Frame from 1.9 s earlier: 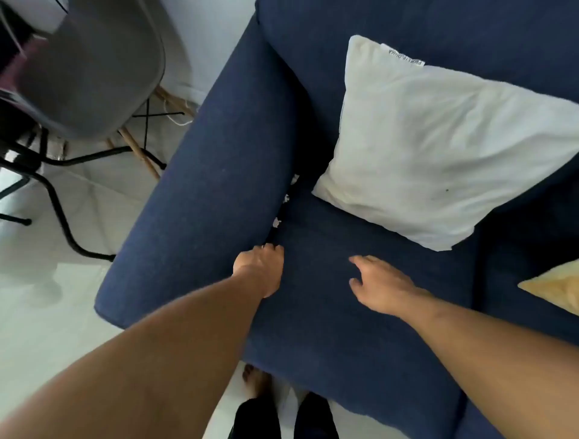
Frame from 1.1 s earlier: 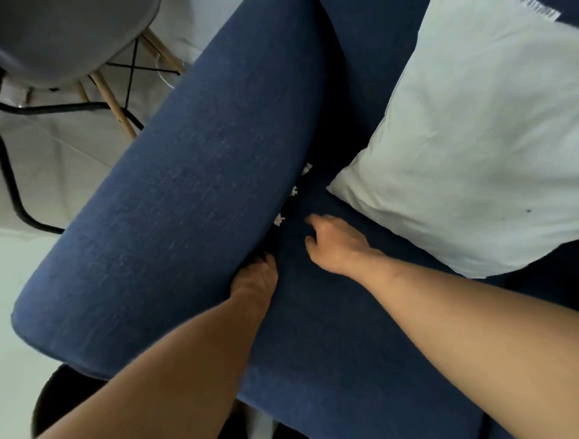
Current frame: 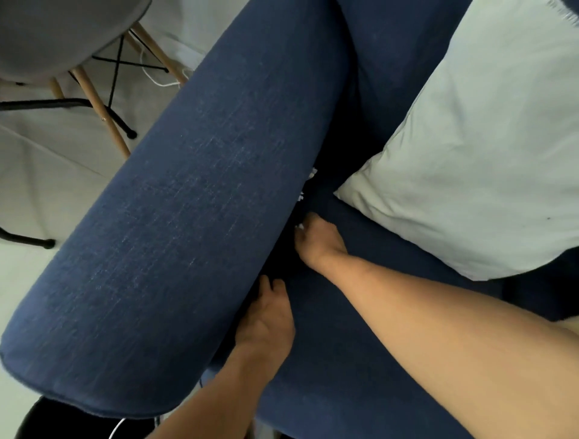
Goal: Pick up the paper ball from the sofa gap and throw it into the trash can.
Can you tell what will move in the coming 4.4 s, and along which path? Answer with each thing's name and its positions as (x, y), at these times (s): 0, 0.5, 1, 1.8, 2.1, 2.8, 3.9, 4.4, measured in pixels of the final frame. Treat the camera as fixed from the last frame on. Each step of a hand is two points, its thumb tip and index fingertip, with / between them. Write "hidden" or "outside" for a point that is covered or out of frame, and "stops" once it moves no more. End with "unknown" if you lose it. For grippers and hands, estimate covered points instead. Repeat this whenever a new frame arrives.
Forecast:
small crumpled white paper ball: (300, 226) (374, 291) (392, 260) hidden hidden hidden hidden hidden
small crumpled white paper ball: (312, 173) (312, 173) (312, 173) hidden hidden (310, 262) outside outside
left hand: (281, 308)/(276, 289) (305, 233)/(313, 206) (307, 212)/(306, 181) (297, 266)/(298, 236) (290, 302)/(291, 270) (259, 329)/(267, 315) outside outside
right hand: (300, 225)/(301, 232) (371, 291)/(371, 293) (387, 261)/(380, 248) (314, 189)/(312, 172) (316, 194)/(310, 191) (337, 253)/(333, 259) outside outside

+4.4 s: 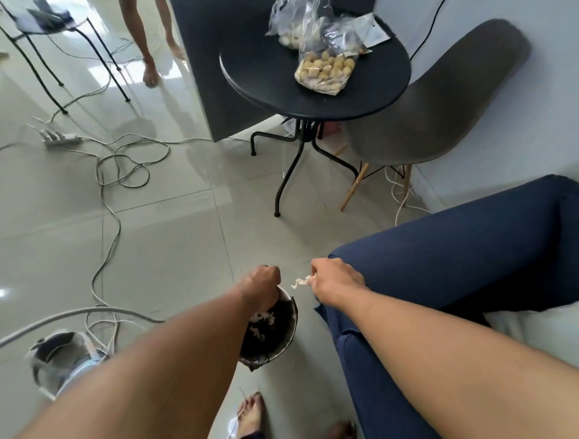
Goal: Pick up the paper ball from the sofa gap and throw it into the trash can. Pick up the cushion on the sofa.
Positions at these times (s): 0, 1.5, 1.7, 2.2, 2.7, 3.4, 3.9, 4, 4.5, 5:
white square cushion: (543, 330) (543, 330) (543, 330) (543, 330) (543, 330) (543, 330) (543, 330) (543, 330) outside outside
left hand: (272, 286)/(276, 279) (252, 299)/(252, 289) (272, 297)/(271, 287) (359, 306)/(361, 299) (487, 368)/(483, 356) outside outside outside outside (549, 415)/(569, 396)
right hand: (316, 275)/(315, 279) (276, 301)/(277, 297) (304, 300)/(303, 303) (412, 337)/(406, 332) outside/(555, 437) outside outside outside outside outside

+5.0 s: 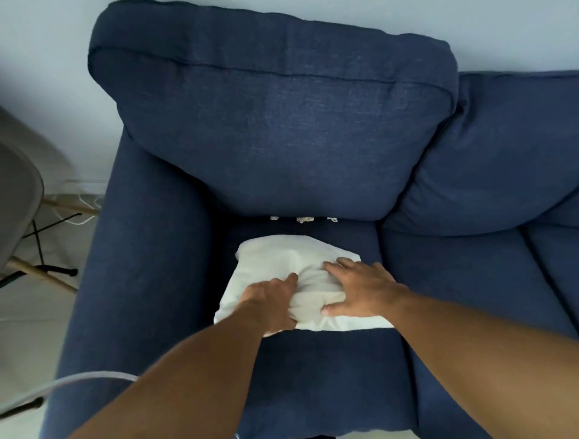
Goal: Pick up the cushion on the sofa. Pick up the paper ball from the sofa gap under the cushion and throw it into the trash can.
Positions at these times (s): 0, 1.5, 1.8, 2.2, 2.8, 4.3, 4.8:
white square cushion: (299, 282) (295, 334) stops
small crumpled white paper ball: (274, 218) hidden hidden hidden hidden (339, 231) (300, 234)
small twisted white paper ball: (332, 219) (332, 219) (332, 219) (332, 219) (332, 219) (348, 236) (328, 233)
left hand: (295, 319)/(292, 282) (286, 234)/(278, 217) (288, 235)/(276, 216) (283, 233)/(277, 230) (273, 235)/(278, 232) (326, 231)/(328, 230) (284, 239)/(288, 236)
right hand: (321, 310)/(323, 261) (317, 235)/(320, 232) (321, 245)/(317, 241) (306, 227)/(313, 222) (301, 221)/(306, 226) (356, 239)/(351, 239) (345, 235)/(336, 236)

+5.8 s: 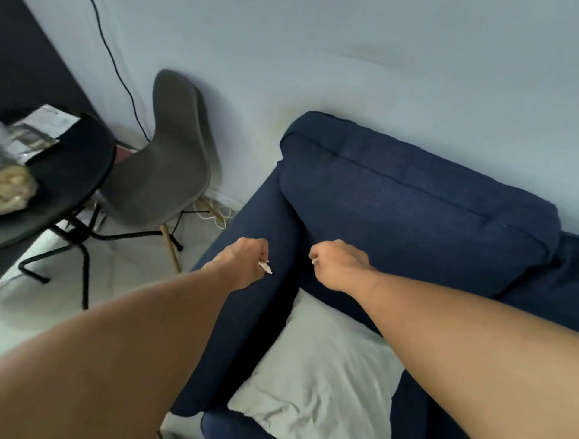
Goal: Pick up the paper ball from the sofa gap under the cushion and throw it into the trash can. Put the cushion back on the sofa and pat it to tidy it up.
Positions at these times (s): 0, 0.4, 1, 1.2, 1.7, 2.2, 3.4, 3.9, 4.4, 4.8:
small crumpled white paper ball: (265, 267) (143, 317) outside outside hidden hidden hidden hidden hidden hidden
small twisted white paper ball: (314, 261) (204, 281) (57, 404) hidden hidden hidden hidden hidden hidden hidden
left hand: (259, 267)/(261, 263) (147, 322)/(138, 313) outside outside outside outside (86, 434)/(94, 409) (257, 363)/(261, 349) (318, 363)/(318, 350) (315, 357)/(312, 347)
right hand: (323, 261)/(310, 260) (216, 278)/(203, 285) (49, 405)/(53, 406) outside outside outside (163, 413)/(167, 410) (334, 402)/(334, 396) (395, 399)/(390, 390) (403, 404)/(398, 395)

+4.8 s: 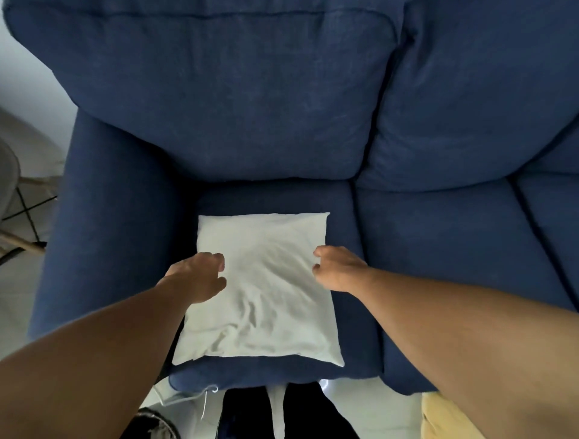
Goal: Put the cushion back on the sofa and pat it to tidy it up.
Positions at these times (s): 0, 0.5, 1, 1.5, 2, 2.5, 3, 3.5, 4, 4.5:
white square cushion: (262, 288) (257, 285) (257, 286) (255, 273) (254, 236) (251, 190) (252, 156) (255, 153) (255, 152) (261, 150)
left hand: (225, 275)/(221, 266) (214, 278)/(196, 275) (214, 289)/(199, 293) (214, 252)/(206, 251) (199, 203)/(198, 203) (188, 159)/(189, 179) (179, 116)/(173, 117) (167, 102)/(166, 106) (259, 148)/(257, 120) (241, 127)/(236, 91)
right hand: (320, 264)/(318, 258) (295, 317)/(323, 288) (295, 332)/(321, 304) (299, 287)/(321, 259) (304, 223)/(314, 212) (335, 149)/(339, 158) (344, 100)/(344, 103) (349, 93)/(354, 93) (263, 151)/(272, 117) (291, 129)/(295, 95)

